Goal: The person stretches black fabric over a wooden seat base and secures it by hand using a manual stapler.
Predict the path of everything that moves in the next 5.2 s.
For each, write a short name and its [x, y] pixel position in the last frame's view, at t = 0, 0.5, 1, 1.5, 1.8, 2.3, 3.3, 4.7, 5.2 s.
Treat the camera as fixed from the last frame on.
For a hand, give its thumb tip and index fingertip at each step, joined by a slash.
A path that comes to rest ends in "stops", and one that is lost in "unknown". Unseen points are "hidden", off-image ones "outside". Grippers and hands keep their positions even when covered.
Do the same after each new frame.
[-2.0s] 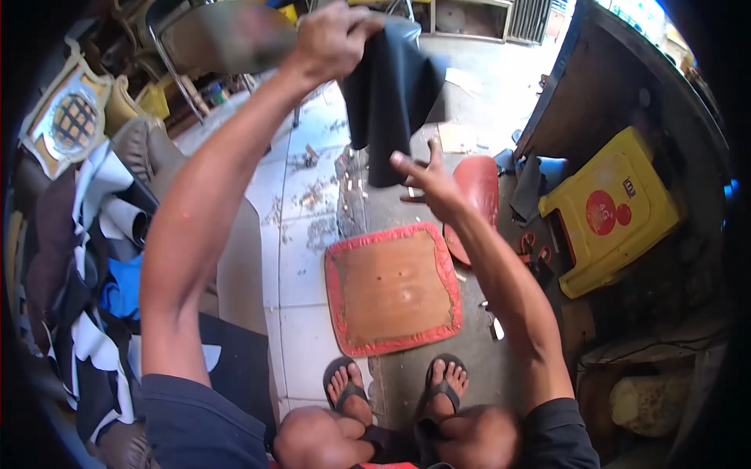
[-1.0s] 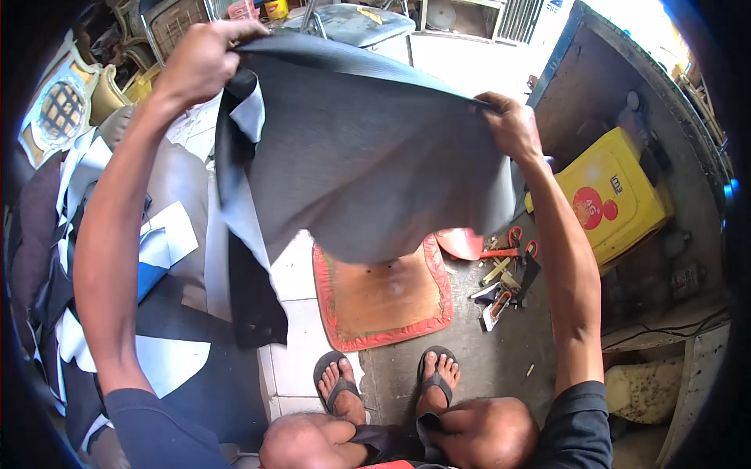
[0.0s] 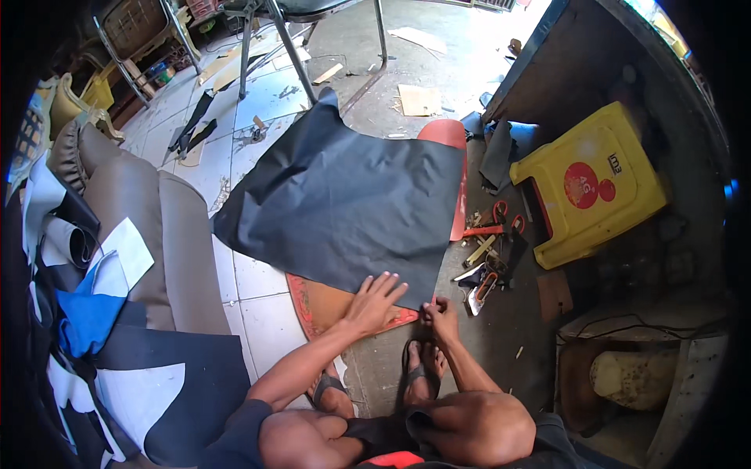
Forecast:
large black vinyl fabric sheet: [350, 211] [331, 160] [320, 188] [305, 212] [285, 201] [295, 206] [394, 236] [443, 193] [430, 180]
wooden seat base with red cover: [329, 305] [383, 250] [385, 276] [372, 338] [372, 338] [372, 338] [391, 313] [399, 266] [368, 259]
metal staple gun with orange grip: [482, 292] [482, 292] [482, 292] [482, 292] [482, 292] [482, 292] [482, 292] [482, 292] [479, 269]
left hand: [391, 305]/[395, 284] [293, 180]/[296, 181] [300, 197]/[290, 202] [238, 247]/[235, 247] [248, 257]/[244, 256] [267, 252]/[271, 258] [253, 229]/[260, 234] [381, 215]/[378, 205] [340, 213]/[329, 207]
right hand: [427, 306]/[438, 303] [450, 260]/[454, 243] [478, 248]/[460, 234] [375, 257]/[365, 207] [319, 282]/[308, 196] [417, 223]/[414, 210] [478, 335]/[474, 307] [463, 238]/[449, 216] [461, 264]/[488, 266]

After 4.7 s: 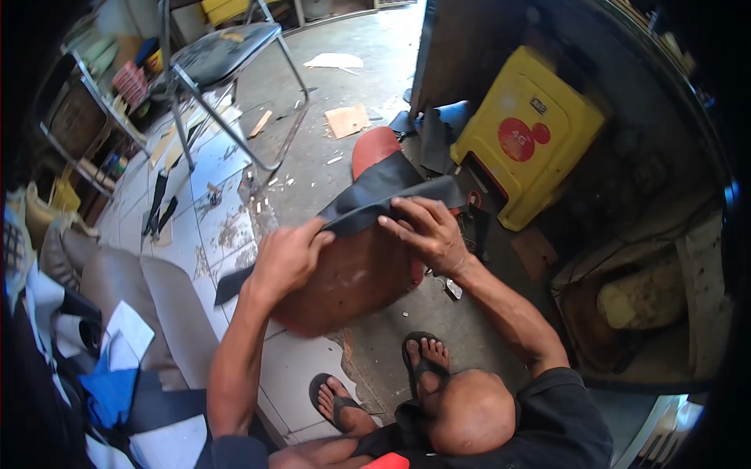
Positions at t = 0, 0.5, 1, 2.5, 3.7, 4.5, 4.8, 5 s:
large black vinyl fabric sheet: [375, 199] [360, 192] [358, 184] [350, 186] [365, 180] [364, 180] [359, 181] [357, 181]
wooden seat base with red cover: [352, 276] [330, 278] [328, 265] [326, 270] [336, 265] [333, 265] [326, 269] [331, 271]
metal staple gun with orange grip: [453, 287] [453, 256] [391, 261] [369, 259] [515, 153] [461, 160] [350, 241] [338, 245]
small black fabric scrap: hidden [479, 236] [385, 284] [367, 308] [455, 156] [443, 234] [443, 240] [443, 240]
left hand: [326, 237]/[323, 229] [292, 246]/[282, 244] [298, 237]/[282, 239] [291, 235]/[279, 237] [302, 242]/[286, 243] [299, 241]/[282, 243] [301, 244]/[285, 238] [306, 245]/[295, 237]
right hand: [410, 232]/[387, 218] [435, 257]/[461, 250] [389, 281]/[396, 252] [372, 296]/[360, 259] [502, 195]/[500, 150] [446, 195]/[456, 152] [361, 267]/[360, 249] [337, 264]/[348, 253]

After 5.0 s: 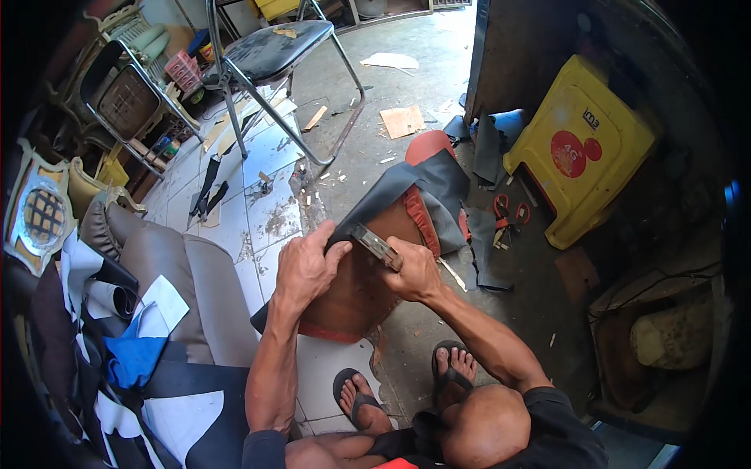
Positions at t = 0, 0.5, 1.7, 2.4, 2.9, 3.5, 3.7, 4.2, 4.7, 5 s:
large black vinyl fabric sheet: [399, 185] [372, 190] [349, 216] [359, 224] [358, 224] [350, 231] [373, 213] [379, 225] [366, 277] [386, 292]
wooden seat base with red cover: [366, 272] [355, 267] [369, 266] [378, 271] [379, 269] [378, 284] [369, 277] [351, 313] [375, 304] [376, 302]
metal staple gun with orange grip: [375, 247] [350, 263] [334, 300] [359, 289] [358, 290] [451, 308] [478, 306] [472, 318] stops
left hand: [344, 245]/[334, 236] [315, 270]/[320, 242] [316, 297]/[327, 258] [323, 300]/[337, 262] [323, 302]/[337, 264] [335, 291]/[337, 267] [332, 280]/[335, 259] [338, 294]/[342, 274] [362, 348]/[374, 309] [399, 395]/[405, 370]
right hand: [374, 265]/[386, 255] [354, 283]/[365, 272] [346, 314]/[353, 297] [369, 308]/[371, 292] [369, 308]/[374, 293] [453, 319]/[457, 303] [472, 315]/[483, 295] [365, 293]/[347, 279] [474, 302]/[473, 293] [495, 302]/[494, 295]

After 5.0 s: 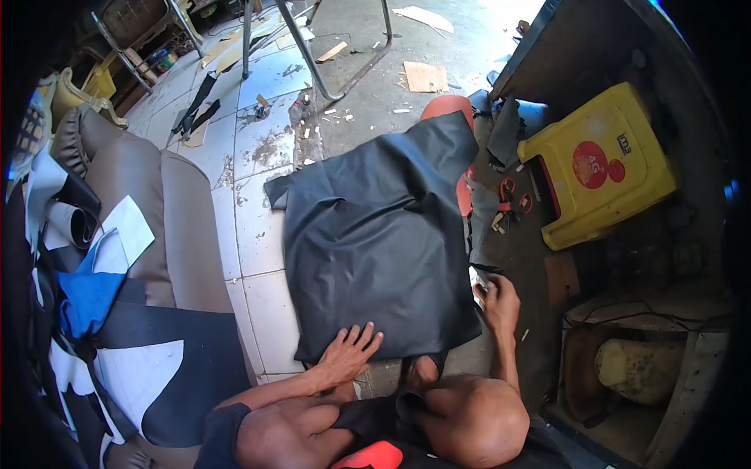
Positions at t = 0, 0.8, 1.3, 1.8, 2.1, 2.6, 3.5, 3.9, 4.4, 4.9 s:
large black vinyl fabric sheet: [378, 246] [374, 246] [384, 247] [373, 258] [376, 262] [382, 269] [388, 224] [399, 230] stops
wooden seat base with red cover: [378, 257] [375, 252] [384, 252] [379, 261] [380, 264] [383, 271] [340, 198] [349, 197] stops
metal staple gun with orange grip: [479, 285] [479, 285] [479, 285] [479, 285] [479, 285] [479, 285] [479, 285] [479, 285] [473, 275] [451, 259]
left hand: [370, 359]/[382, 334] [294, 203]/[287, 214] [275, 196]/[289, 215] [255, 206]/[271, 226] [292, 220]/[277, 209] [401, 230]/[361, 224] [387, 244]/[355, 217] [383, 231]/[355, 209] [365, 219]/[352, 213] [364, 220]/[352, 213]
right hand: [489, 285]/[488, 278] [447, 222]/[463, 219] [479, 202]/[481, 208] [387, 211]/[404, 196] [378, 187]/[399, 198] [412, 246]/[409, 218] [439, 261]/[422, 251] [440, 276]/[425, 261] [466, 301]/[483, 288] [453, 292]/[460, 280]

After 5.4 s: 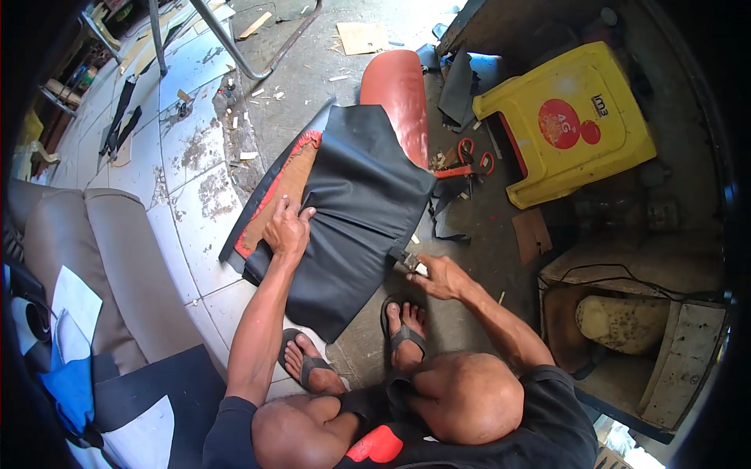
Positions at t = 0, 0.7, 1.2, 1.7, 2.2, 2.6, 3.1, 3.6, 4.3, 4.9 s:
metal staple gun with orange grip: [408, 263] [398, 280] [390, 289] [417, 299] [489, 330] [497, 306] [220, 323] [212, 326] [211, 332] [207, 332]
strip of staples: hidden hidden hidden hidden hidden hidden [246, 155] [241, 165] [233, 182] [236, 211]
left hand: [311, 209]/[295, 205] [315, 209]/[298, 205] [316, 209]/[300, 205] [372, 275]/[366, 245] [348, 290]/[350, 273] [354, 298]/[367, 278] [268, 349]/[254, 327] [263, 357]/[251, 339] [260, 359]/[245, 342] [260, 354]/[244, 336]
right hand: [411, 279]/[416, 267] [398, 287]/[405, 277] [393, 295]/[401, 285] [441, 235]/[420, 235] [432, 227]/[414, 224] [402, 237]/[375, 245] [247, 154]/[251, 152] [222, 202]/[221, 201] [232, 212]/[227, 199] [233, 213]/[239, 216]

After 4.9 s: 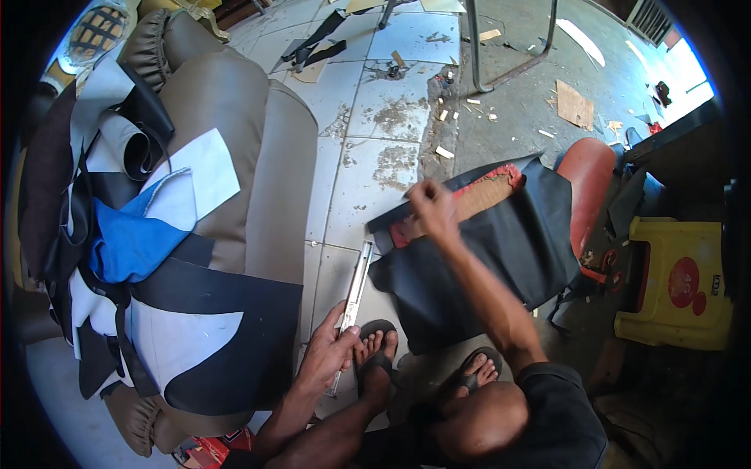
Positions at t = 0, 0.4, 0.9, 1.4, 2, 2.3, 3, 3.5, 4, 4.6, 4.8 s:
large black vinyl fabric sheet: [487, 252] [487, 252] [487, 252] [487, 252] [489, 256] [489, 256] [489, 255] [488, 255] [500, 260] [458, 255] [456, 249]
wooden seat base with red cover: [473, 199] [473, 199] [473, 199] [473, 199] [453, 199] [451, 200] [453, 198] [452, 198] [465, 203] [424, 185] [431, 184]
metal staple gun with orange grip: [354, 293] [375, 278] [480, 263] [512, 289] [484, 338] [475, 340] [484, 330] [494, 323] [520, 345] [516, 357] [516, 357]
red-handled hammer: [593, 274] [593, 274] [593, 274] [593, 274] [593, 274] [593, 274] [593, 274] [593, 274] [593, 274] [572, 277] [561, 304]
strip of staples: [410, 193] [391, 257] hidden hidden hidden hidden hidden hidden hidden hidden hidden
left hand: [356, 329]/[347, 304] [383, 321]/[372, 290] [444, 313]/[453, 280] [468, 233]/[477, 233] [430, 259]/[412, 241] [427, 254]/[409, 249] [429, 255]/[411, 237] [424, 253]/[407, 246] [437, 261]/[420, 255] [353, 231]/[351, 212] [407, 233]/[414, 195]
right hand: [407, 194]/[408, 199] [395, 260]/[399, 257] [518, 263]/[499, 251] [547, 301]/[528, 285] [487, 356]/[497, 344] [480, 355]/[492, 345] [489, 344]/[498, 335] [497, 339]/[507, 331] [524, 354]/[534, 345] [595, 298]/[606, 286] [584, 337]/[589, 327]

